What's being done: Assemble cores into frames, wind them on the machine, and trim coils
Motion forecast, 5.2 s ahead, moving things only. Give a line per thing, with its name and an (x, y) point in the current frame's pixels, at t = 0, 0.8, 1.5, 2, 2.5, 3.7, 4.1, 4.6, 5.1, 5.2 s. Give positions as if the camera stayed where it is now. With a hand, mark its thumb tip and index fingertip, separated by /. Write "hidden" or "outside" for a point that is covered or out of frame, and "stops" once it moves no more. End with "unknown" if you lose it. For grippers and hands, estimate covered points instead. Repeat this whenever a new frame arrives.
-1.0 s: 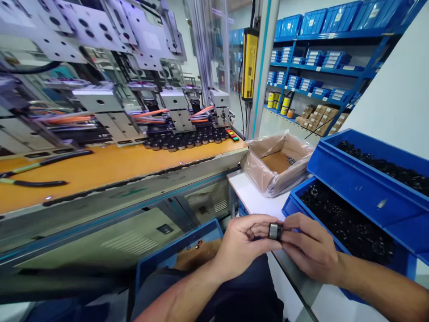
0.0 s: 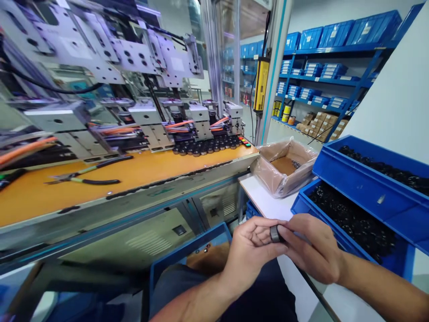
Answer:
grey metal stator core: (275, 234) (105, 242) (99, 244) (183, 156) (172, 146) (172, 146) hidden hidden hidden hidden
black plastic core frame: (280, 234) (104, 238) hidden hidden hidden hidden hidden hidden hidden hidden
green and black wire cutters: (80, 176) (80, 176) (80, 176) (80, 176) (80, 176) (17, 144) outside outside outside outside
left hand: (286, 252)/(276, 226) (85, 255)/(112, 229) (96, 251)/(95, 235) (139, 251)/(143, 238) (129, 209)/(156, 209) outside/(44, 129) unknown
right hand: (283, 244)/(279, 236) (117, 247)/(82, 244) (99, 239)/(90, 236) (181, 166)/(179, 157) (117, 184)/(105, 160) outside outside outside outside outside

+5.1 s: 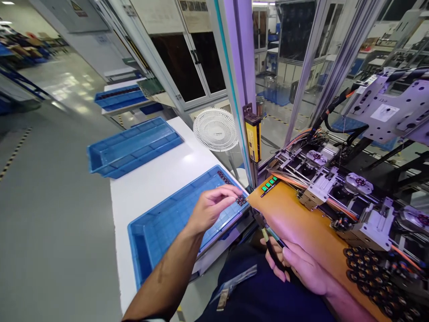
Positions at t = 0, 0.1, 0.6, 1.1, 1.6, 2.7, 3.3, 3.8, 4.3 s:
green and black wire cutters: (270, 240) (274, 240) (336, 231) (385, 192) (356, 156) (333, 157) (395, 181) (394, 193) hidden
left hand: (235, 198)/(237, 201) (234, 201)/(237, 206) (252, 232)/(249, 237) (287, 225)/(286, 223) (287, 216)/(286, 216) (286, 219)/(286, 216) (285, 217)/(285, 217) (282, 217)/(282, 212) (284, 216)/(283, 211)
right hand: (283, 248)/(263, 250) (288, 247)/(267, 249) (352, 239)/(327, 220) (383, 180)/(366, 183) (341, 140)/(341, 151) (317, 147)/(327, 153) (381, 168)/(391, 179) (379, 179)/(391, 188) unknown

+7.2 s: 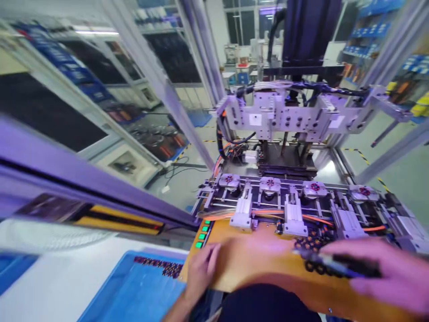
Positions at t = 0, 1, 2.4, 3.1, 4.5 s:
green and black wire cutters: (332, 262) (270, 249) (250, 288) stops
copper-wound stator coil: (229, 179) hidden (242, 309) (245, 300) outside
right hand: (349, 263)/(336, 235) (280, 260)/(274, 254) (257, 310)/outside (259, 305)/outside outside

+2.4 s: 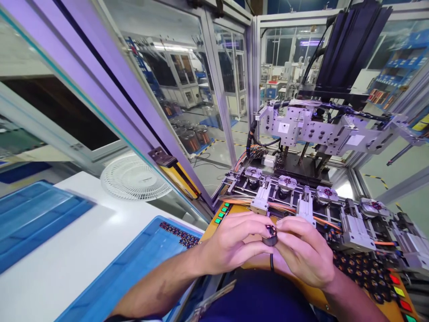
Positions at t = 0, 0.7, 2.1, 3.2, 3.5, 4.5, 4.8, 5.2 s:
copper-wound stator coil: (270, 235) (271, 235) (274, 245) (274, 246) (274, 246) (272, 246) (272, 245) (268, 247)
left hand: (272, 252)/(272, 238) (274, 252)/(273, 243) (273, 258)/(275, 250) (272, 259)/(274, 250) (272, 259)/(273, 250) (271, 257)/(271, 247) (271, 259)/(268, 250) (270, 261)/(268, 249)
right hand: (280, 239)/(276, 237) (280, 241)/(274, 240) (281, 247)/(278, 249) (282, 249)/(277, 255) (284, 248)/(279, 255) (282, 246)/(277, 252) (279, 249)/(278, 250) (278, 259)/(278, 247)

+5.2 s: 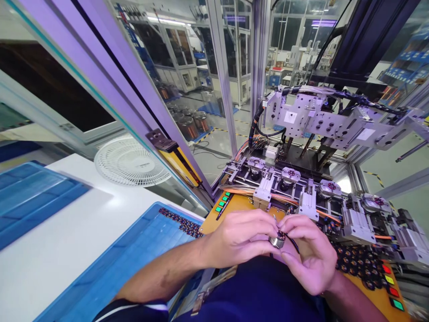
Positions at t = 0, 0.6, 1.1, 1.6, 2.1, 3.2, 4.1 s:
left hand: (281, 254)/(279, 242) (278, 258)/(278, 248) (278, 251)/(278, 244) (273, 244)/(275, 237) (275, 248)/(276, 239) (278, 252)/(281, 244) (278, 250)/(274, 239)
right hand: (285, 251)/(288, 240) (280, 249)/(281, 244) (279, 244)/(279, 246) (284, 243)/(277, 242) (286, 245)/(280, 245) (281, 248)/(283, 247) (286, 247)/(289, 245)

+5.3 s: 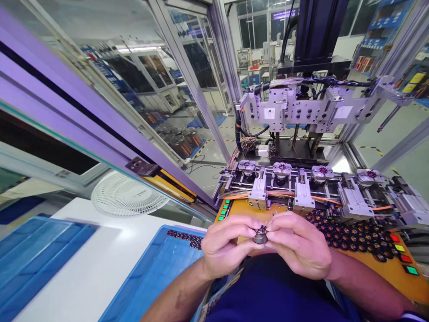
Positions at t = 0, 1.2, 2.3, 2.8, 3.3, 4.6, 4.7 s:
copper-wound stator coil: (260, 234) (262, 237) (256, 226) (256, 226) (257, 226) stops
left hand: (262, 242)/(258, 236) (259, 248)/(259, 244) (254, 237)/(242, 228) (255, 239)/(239, 225) (255, 241)/(241, 225) (257, 239)/(246, 214) (256, 239)/(245, 214)
right hand: (273, 242)/(265, 241) (271, 242)/(268, 242) (270, 237)/(264, 241) (272, 231)/(264, 230) (269, 232)/(260, 236) (266, 230)/(266, 232) (266, 230)/(267, 232)

